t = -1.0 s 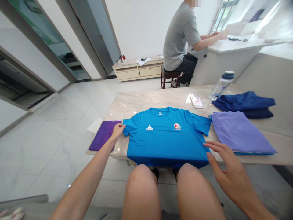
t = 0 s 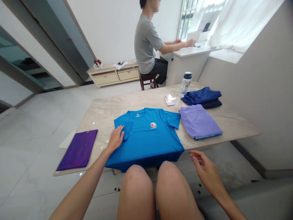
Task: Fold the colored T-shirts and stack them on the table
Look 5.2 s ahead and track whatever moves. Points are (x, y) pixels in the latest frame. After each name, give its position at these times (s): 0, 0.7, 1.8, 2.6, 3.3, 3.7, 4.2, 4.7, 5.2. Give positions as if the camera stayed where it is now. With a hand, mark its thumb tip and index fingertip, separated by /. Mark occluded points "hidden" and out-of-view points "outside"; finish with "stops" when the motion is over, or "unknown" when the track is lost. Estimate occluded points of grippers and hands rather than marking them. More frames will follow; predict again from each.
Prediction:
bright blue T-shirt with white print: (146, 137) (152, 138) (148, 137) (146, 139) (145, 132) (140, 130) (141, 135) (138, 134) (138, 136)
left hand: (124, 132)/(124, 127) (131, 131)/(132, 124) (131, 131)/(132, 124) (116, 119)/(114, 118) (116, 100)/(112, 100) (114, 110)/(111, 107) (118, 141)/(120, 136) (111, 147)/(115, 145) (110, 151)/(113, 150)
right hand: (193, 156)/(191, 153) (174, 116)/(176, 114) (152, 120)/(151, 115) (161, 111)/(163, 108) (157, 94)/(157, 92) (160, 101)/(162, 99) (161, 132)/(160, 127) (164, 138)/(161, 137) (165, 144)/(164, 146)

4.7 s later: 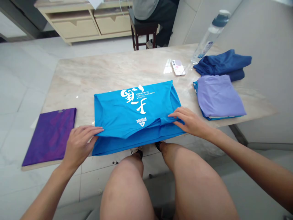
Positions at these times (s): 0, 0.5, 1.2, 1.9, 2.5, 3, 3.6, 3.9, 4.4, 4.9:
bright blue T-shirt with white print: (138, 116) (137, 119) (137, 120) (140, 121) (139, 121) (139, 111) (144, 110) (144, 110) (144, 110) (162, 117)
left hand: (99, 133)/(104, 130) (97, 138)/(102, 137) (97, 149)/(101, 147) (114, 134)/(112, 123) (119, 125)/(117, 115) (121, 108)/(118, 99) (121, 144)/(123, 142) (146, 127)/(147, 126) (187, 117)/(176, 113) (197, 121)/(194, 124)
right hand: (173, 120)/(168, 119) (175, 128)/(172, 130) (180, 135)/(176, 136) (181, 113)/(182, 115) (168, 110)/(166, 107) (155, 104)/(157, 93) (178, 137)/(170, 134) (214, 120)/(203, 121) (191, 91)/(185, 91) unknown

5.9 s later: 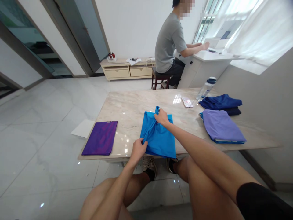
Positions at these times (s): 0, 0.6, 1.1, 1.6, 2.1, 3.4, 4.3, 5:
left hand: (147, 141)/(147, 142) (144, 141)/(144, 147) (138, 143)/(137, 149) (146, 148)/(145, 145) (150, 151)/(151, 151) (150, 145)/(151, 136) (140, 138)/(139, 131) (145, 143)/(145, 135)
right hand: (155, 114)/(156, 113) (150, 114)/(151, 114) (150, 112)/(150, 111) (160, 154)/(160, 149) (163, 152)/(162, 153) (156, 124)/(155, 118) (151, 134)/(151, 125) (167, 122)/(165, 120)

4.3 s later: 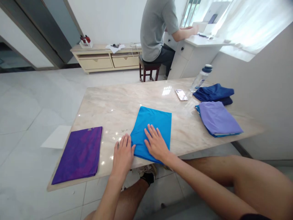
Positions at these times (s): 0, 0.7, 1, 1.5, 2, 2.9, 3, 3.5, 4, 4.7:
bright blue T-shirt with white print: (152, 133) (152, 140) (150, 139) (152, 140) (153, 141) (149, 141) (149, 141) (151, 141) stops
left hand: (134, 145)/(131, 136) (141, 152)/(139, 140) (154, 157)/(153, 145) (151, 155)/(148, 142) (139, 148)/(133, 137) (139, 157)/(127, 155) (136, 157)/(128, 162) (140, 150)/(140, 140) (127, 148)/(128, 143) (146, 136)/(141, 137)
right hand: (146, 138)/(145, 127) (162, 121)/(160, 118) (160, 115)/(161, 115) (151, 111)/(153, 112) (145, 119)/(145, 112) (151, 133)/(152, 123) (151, 133)/(151, 124) (145, 135)/(145, 125) (177, 138)/(172, 135) (166, 136)/(169, 140)

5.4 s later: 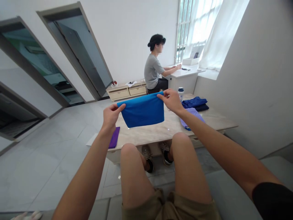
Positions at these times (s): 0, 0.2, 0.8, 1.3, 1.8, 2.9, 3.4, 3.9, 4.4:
bright blue T-shirt with white print: (143, 111) (143, 110) (147, 128) (148, 127) (135, 133) (109, 137) stops
left hand: (127, 104)/(123, 107) (124, 102)/(117, 107) (135, 124)/(132, 128) (138, 125)/(136, 128) (127, 135)/(127, 138) (105, 140)/(104, 140) (109, 146)/(108, 142) (136, 147)/(137, 142) (155, 156)/(153, 144)
right hand: (156, 94)/(160, 97) (158, 88)/(161, 93) (153, 116)/(155, 118) (153, 120)/(156, 122) (141, 124)/(142, 125) (111, 131)/(109, 130) (124, 129)/(121, 127) (167, 133)/(167, 129) (176, 158)/(184, 142)

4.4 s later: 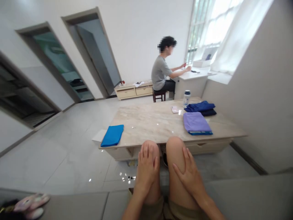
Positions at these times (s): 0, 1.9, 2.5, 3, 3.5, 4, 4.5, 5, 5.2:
lavender T-shirt with colorful graphic: (196, 122) (192, 90) (155, 118) (160, 132) (138, 100) (150, 110) (153, 107) (150, 131) (153, 137)
left hand: (153, 156)/(152, 144) (143, 156)/(139, 145) (148, 79)/(143, 78) unknown
right hand: (174, 161)/(184, 145) (211, 60)/(211, 63) (162, 59)/(168, 60) (133, 63)/(140, 53) (194, 59)/(200, 59) (192, 77)/(196, 79) (124, 71)/(123, 71) (155, 123)/(152, 122) (163, 128)/(163, 125)

